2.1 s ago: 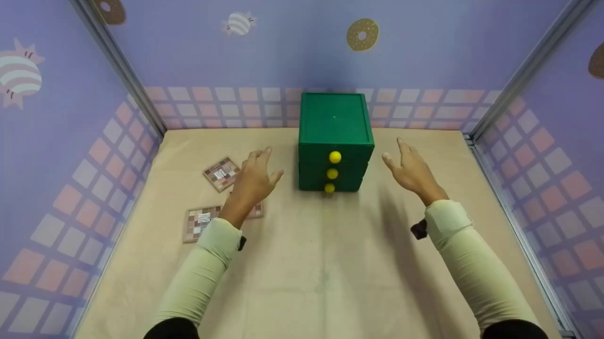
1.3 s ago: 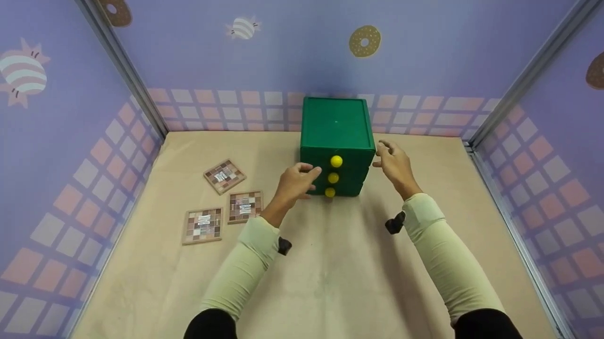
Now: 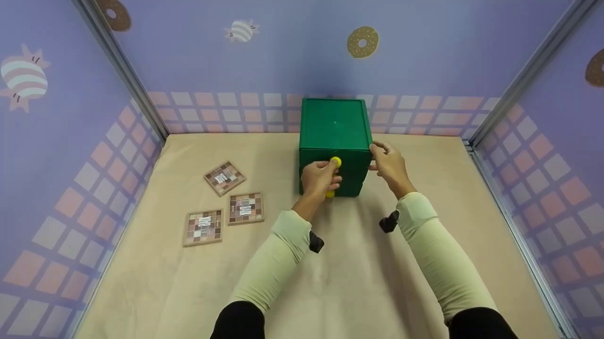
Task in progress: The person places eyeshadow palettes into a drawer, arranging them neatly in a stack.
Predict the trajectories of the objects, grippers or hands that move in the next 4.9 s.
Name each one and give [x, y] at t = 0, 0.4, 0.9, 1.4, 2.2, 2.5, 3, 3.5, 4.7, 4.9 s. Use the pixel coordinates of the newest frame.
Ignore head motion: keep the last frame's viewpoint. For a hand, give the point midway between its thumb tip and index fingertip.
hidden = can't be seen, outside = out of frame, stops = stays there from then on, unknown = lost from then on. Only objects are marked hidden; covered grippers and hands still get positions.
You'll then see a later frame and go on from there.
green drawer with yellow knob: [336, 158] [336, 162] [337, 169] [338, 180] [339, 196] stops
left hand: [330, 159] [331, 164] [332, 173] [332, 187] [331, 203] [328, 207] [294, 210] [258, 200] stops

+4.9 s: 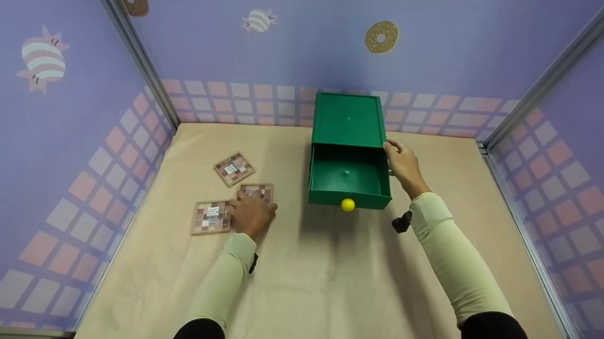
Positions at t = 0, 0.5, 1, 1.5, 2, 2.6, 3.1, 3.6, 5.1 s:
square eyeshadow palette: [255, 198] [259, 187] [261, 169] [288, 160] [326, 166] [343, 169] [337, 175] stops
left hand: [265, 195] [267, 186] [266, 172] [287, 167] [321, 176] [337, 177] [335, 173] [328, 171] [217, 202]

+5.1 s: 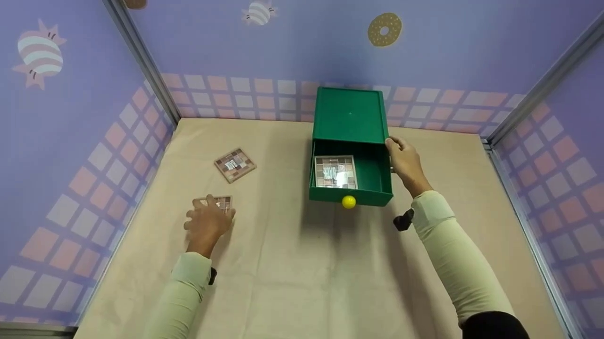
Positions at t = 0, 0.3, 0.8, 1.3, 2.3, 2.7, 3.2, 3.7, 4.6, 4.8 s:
square eyeshadow palette: [213, 211] [213, 211] [213, 211] [213, 211] [236, 177] [255, 165] [284, 157] [318, 157] [338, 168] [335, 169]
left hand: [218, 198] [218, 204] [220, 208] [218, 209] [239, 177] [257, 166] [283, 162] [315, 163] [334, 171] [334, 170]

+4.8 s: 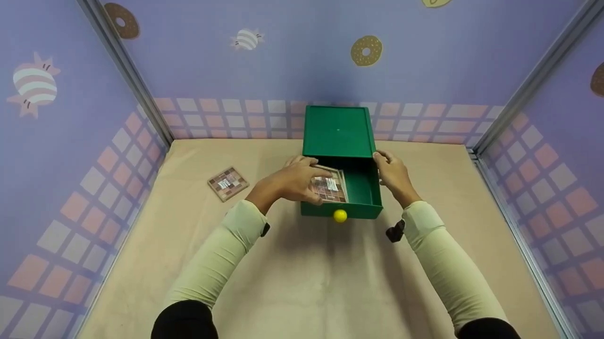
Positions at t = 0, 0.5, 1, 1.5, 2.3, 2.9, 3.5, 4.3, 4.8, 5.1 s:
square eyeshadow palette: [227, 184] [227, 184] [227, 184] [227, 184] [227, 181] [225, 180] [226, 180] [229, 182] [232, 176] [236, 172]
left hand: [324, 185] [305, 169] [263, 165] [232, 171] [233, 175] [238, 174] [237, 176] [239, 181] [238, 175] [240, 173]

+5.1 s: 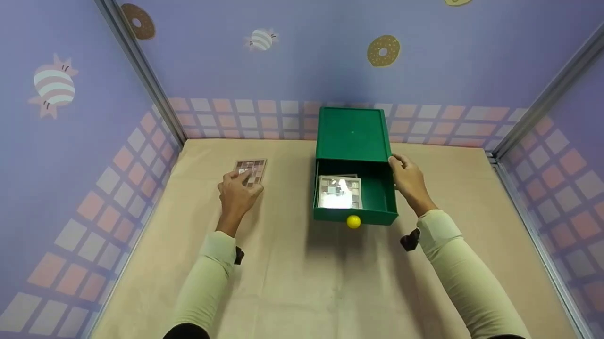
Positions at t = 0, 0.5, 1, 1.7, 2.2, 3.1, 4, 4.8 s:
square eyeshadow palette: [249, 174] [264, 171] [294, 172] [328, 183] [342, 187] [345, 192] stops
left hand: [253, 174] [263, 175] [287, 181] [317, 191] [330, 192] [331, 183] [343, 222] [346, 218]

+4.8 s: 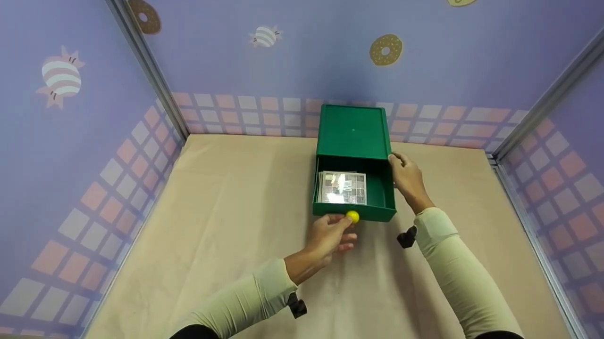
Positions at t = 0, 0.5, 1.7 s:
green drawer with yellow knob: [354, 207] [354, 197] [353, 167]
left hand: [345, 214] [346, 204] [347, 169]

